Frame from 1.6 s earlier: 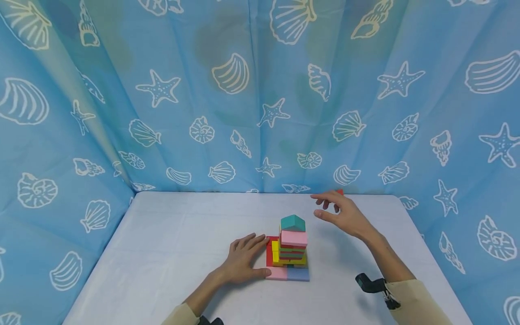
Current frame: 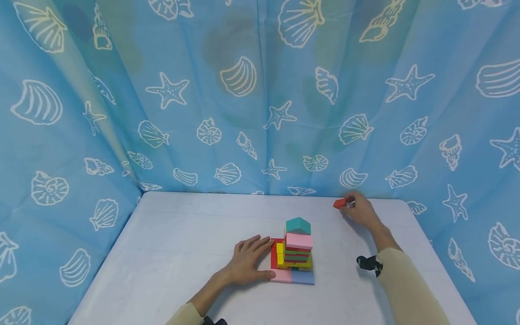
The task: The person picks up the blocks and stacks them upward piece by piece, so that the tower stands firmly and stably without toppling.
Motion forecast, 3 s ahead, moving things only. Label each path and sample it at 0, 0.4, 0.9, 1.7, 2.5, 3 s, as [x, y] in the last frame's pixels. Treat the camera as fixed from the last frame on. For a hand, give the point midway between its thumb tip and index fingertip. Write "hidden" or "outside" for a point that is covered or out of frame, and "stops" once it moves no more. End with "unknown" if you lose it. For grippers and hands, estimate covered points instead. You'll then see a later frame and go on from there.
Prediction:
orange triangular block: [340, 203] [329, 194] [314, 207] [300, 242] [296, 240] hidden
right hand: [343, 202] [326, 193] [312, 208] [301, 243] [298, 240] unknown

